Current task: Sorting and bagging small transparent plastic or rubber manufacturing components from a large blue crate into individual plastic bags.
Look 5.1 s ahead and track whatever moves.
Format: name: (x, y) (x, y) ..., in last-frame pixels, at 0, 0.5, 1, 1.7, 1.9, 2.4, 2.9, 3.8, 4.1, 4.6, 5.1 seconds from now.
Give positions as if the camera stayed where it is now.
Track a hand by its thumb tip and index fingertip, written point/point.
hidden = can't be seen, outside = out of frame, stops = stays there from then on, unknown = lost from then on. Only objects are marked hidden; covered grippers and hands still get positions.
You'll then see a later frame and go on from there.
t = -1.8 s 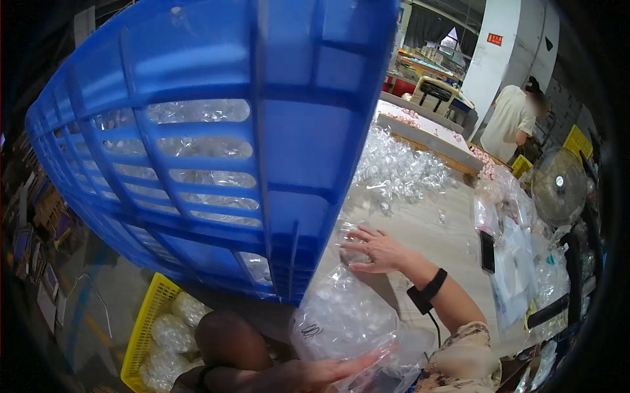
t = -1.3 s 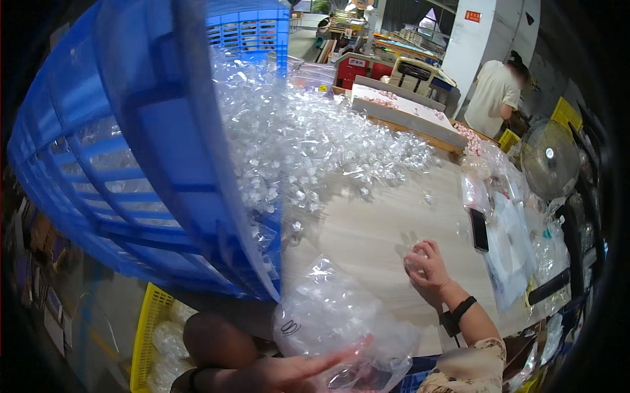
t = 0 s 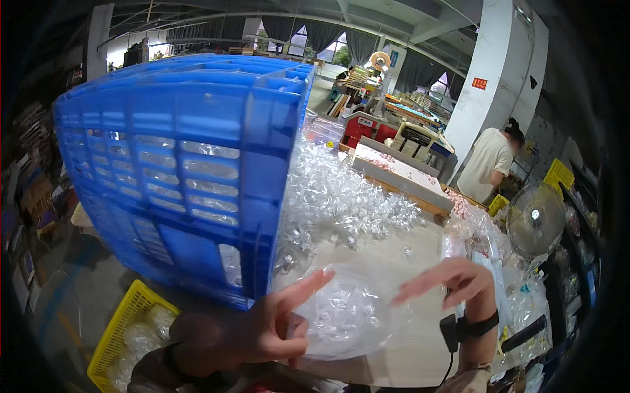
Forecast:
large clear zip bag: (345, 312) (341, 276) (344, 281) (356, 326) (354, 331) (347, 334) (347, 319) (334, 329) (336, 324) (330, 326) (324, 317)
handful of small wrapped plastic parts: hidden hidden hidden (417, 308) (421, 309) (432, 310) (440, 292) (431, 307) hidden hidden hidden
handful of small wrapped plastic parts: hidden hidden hidden (404, 304) (391, 297) (391, 297) (391, 297) (391, 297) (391, 297) (391, 297) (385, 273)
left hand: (307, 347)/(320, 282) (326, 339)/(341, 288) (312, 337)/(327, 284) (309, 354)/(322, 266) (297, 353)/(308, 269) (288, 364)/(299, 286) (294, 362)/(308, 288) (276, 382)/(291, 310) (271, 383)/(294, 315) (269, 388)/(300, 328) (282, 388)/(310, 329)
right hand: (441, 309)/(412, 294) (424, 221)/(434, 215) (390, 240)/(396, 233) (426, 298)/(431, 285) (426, 316)/(434, 296) (438, 302)/(434, 301) (456, 274)/(441, 275) (411, 318)/(416, 296) (301, 351)/(282, 334) (386, 294)/(396, 273) (379, 285)/(381, 275)

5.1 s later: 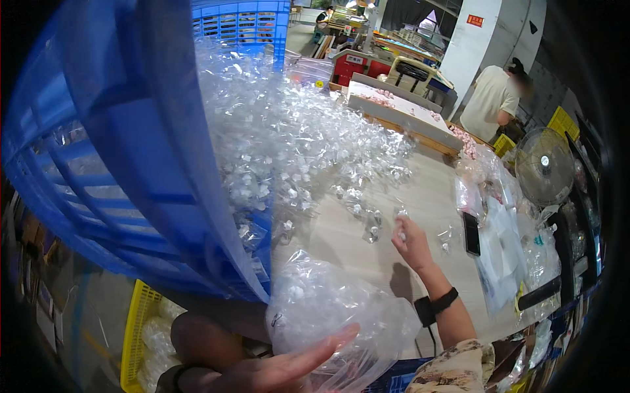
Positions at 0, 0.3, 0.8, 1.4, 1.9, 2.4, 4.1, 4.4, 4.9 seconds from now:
large clear zip bag: (337, 319) (326, 319) (326, 324) (326, 312) (330, 309) (314, 289) (356, 316) (340, 320) (339, 321)
handful of small wrapped plastic parts: (401, 228) (374, 234) (419, 362) hidden hidden hidden hidden hidden hidden
handful of small wrapped plastic parts: hidden hidden hidden hidden hidden hidden (416, 262) (429, 239) (371, 245)
left hand: outside/(319, 351) outside/(322, 338) outside/(295, 337) (367, 382)/(388, 320) outside outside/(191, 366) outside/(343, 370) outside/(355, 392) outside
right hand: (393, 238)/(395, 227) (370, 242)/(373, 224) (420, 370)/(395, 354) (368, 198)/(362, 186) (368, 199)/(370, 185) (404, 166)/(397, 163) (412, 274)/(420, 256) (426, 247)/(422, 233) (374, 252)/(374, 241)

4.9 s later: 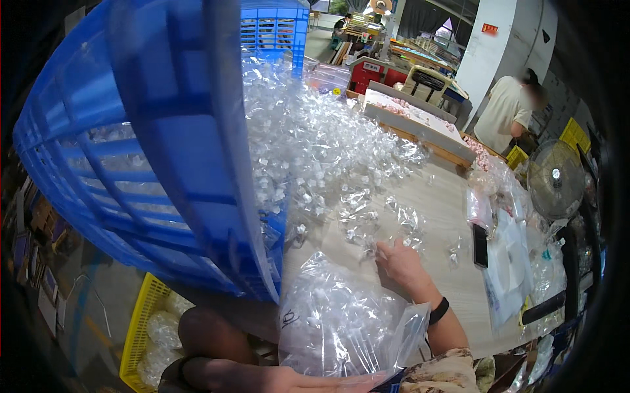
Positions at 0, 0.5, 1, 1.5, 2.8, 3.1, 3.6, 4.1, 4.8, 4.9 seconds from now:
large clear zip bag: (345, 322) (344, 332) (340, 334) (344, 312) (331, 305) (330, 304) (337, 311) (329, 310) (344, 326) (341, 325)
handful of small wrapped plastic parts: (379, 253) (422, 241) (437, 249) hidden hidden hidden hidden hidden hidden hidden
handful of small wrapped plastic parts: hidden hidden hidden hidden (376, 187) (385, 199) (397, 214) (394, 335) hidden hidden
left hand: outside outside/(347, 389) outside/(348, 351) outside/(313, 314) outside/(333, 326) outside/(335, 330) outside/(330, 346) outside/(324, 349) outside/(341, 375) outside/(349, 372)
right hand: (381, 259)/(382, 248) (423, 244)/(426, 222) (426, 253)/(429, 238) (341, 368)/(320, 350) (379, 195)/(368, 177) (385, 203)/(382, 198) (396, 219)/(396, 210) (423, 376)/(405, 375) (376, 243)/(377, 215) (377, 247)/(375, 226)

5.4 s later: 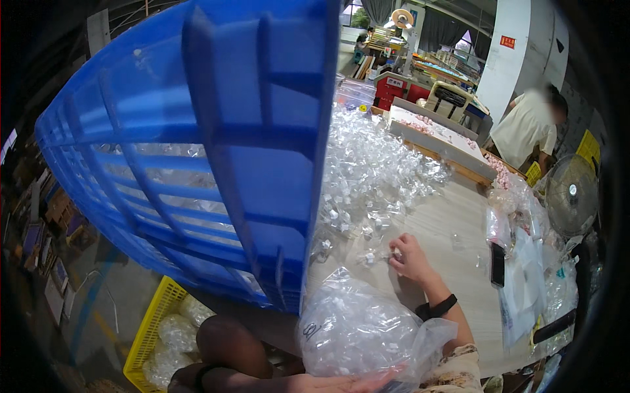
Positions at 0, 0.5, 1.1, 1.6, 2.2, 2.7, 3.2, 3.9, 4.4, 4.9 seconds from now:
large clear zip bag: (366, 332) (366, 328) (361, 329) (362, 337) (371, 344) (388, 354) (376, 358) (412, 373) (410, 331) (422, 332)
handful of small wrapped plastic parts: (396, 253) (385, 212) (401, 234) (405, 247) (396, 273) hidden hidden hidden hidden hidden
left hand: outside/(376, 375) outside/(385, 370) outside/(384, 378) outside/(387, 382) outside/(385, 375) outside/(394, 323) (377, 344)/(410, 269) (412, 345)/(388, 330) (409, 329)/(400, 325) (393, 309)/(375, 311)
right hand: (393, 259)/(392, 246) (377, 218)/(389, 207) (392, 253)/(398, 226) (411, 254)/(410, 236) (400, 274)/(394, 262) (365, 354)/(353, 337) (376, 388)/(366, 369) (513, 340)/(510, 339) (509, 297)/(511, 300) (515, 280)/(523, 279)

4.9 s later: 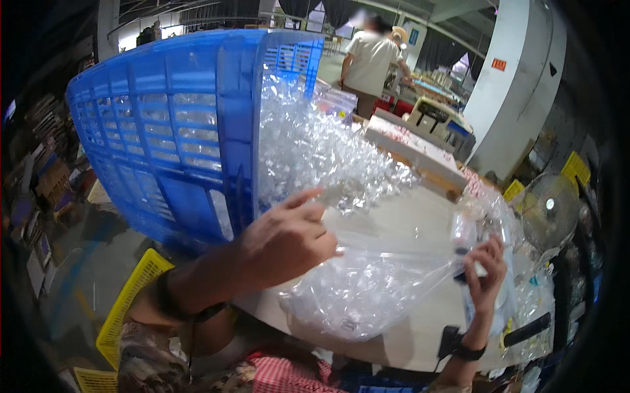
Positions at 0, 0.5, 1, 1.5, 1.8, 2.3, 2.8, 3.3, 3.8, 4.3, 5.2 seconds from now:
large clear zip bag: (362, 290) (347, 287) (365, 271) (346, 265) (341, 270) (329, 281) (329, 292) (335, 279) (336, 269) (339, 274) (326, 270)
left hand: (330, 254)/(312, 251) (322, 281)/(324, 227) (348, 252)/(364, 241) (329, 249)/(338, 250) (343, 281)/(338, 260) (336, 291)/(331, 281) (324, 258)/(328, 263) (345, 262)/(341, 294) (356, 265)/(343, 293) (349, 274)/(357, 266) (355, 276)/(363, 282)
right hand: (464, 260)/(472, 260) (414, 258)/(399, 240) (414, 238)/(412, 239) (394, 245)/(382, 261) (357, 261)/(360, 247) (330, 277)/(333, 258) (346, 257)/(342, 264) (365, 256)/(344, 245) (361, 253)/(362, 262) (388, 253)/(364, 244) (373, 301)/(371, 294)

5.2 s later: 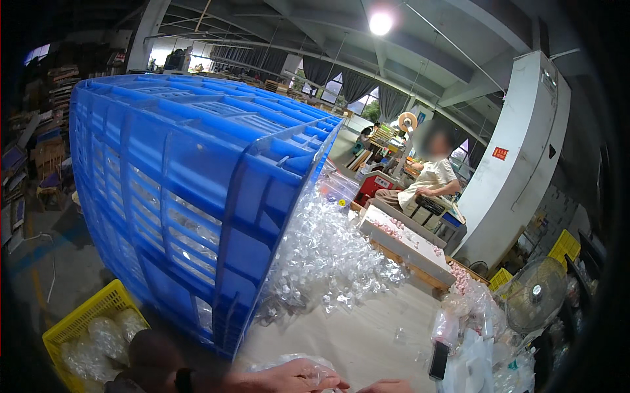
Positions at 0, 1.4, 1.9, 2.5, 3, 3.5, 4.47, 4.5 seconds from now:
large clear zip bag: (305, 373) (291, 382) (301, 389) outside (299, 392) outside (309, 375) (309, 374)
left hand: (336, 382)/(342, 386) outside outside/(330, 389) (321, 384)/(320, 383) outside (308, 368)/outside (298, 359)/(297, 376) (301, 361)/(301, 376)
right hand: outside outside/(334, 382) outside/(351, 385) (356, 390)/(354, 379) (356, 387)/(357, 387) (344, 385)/(341, 385) (337, 386)/(335, 389) (340, 386)/(335, 388)

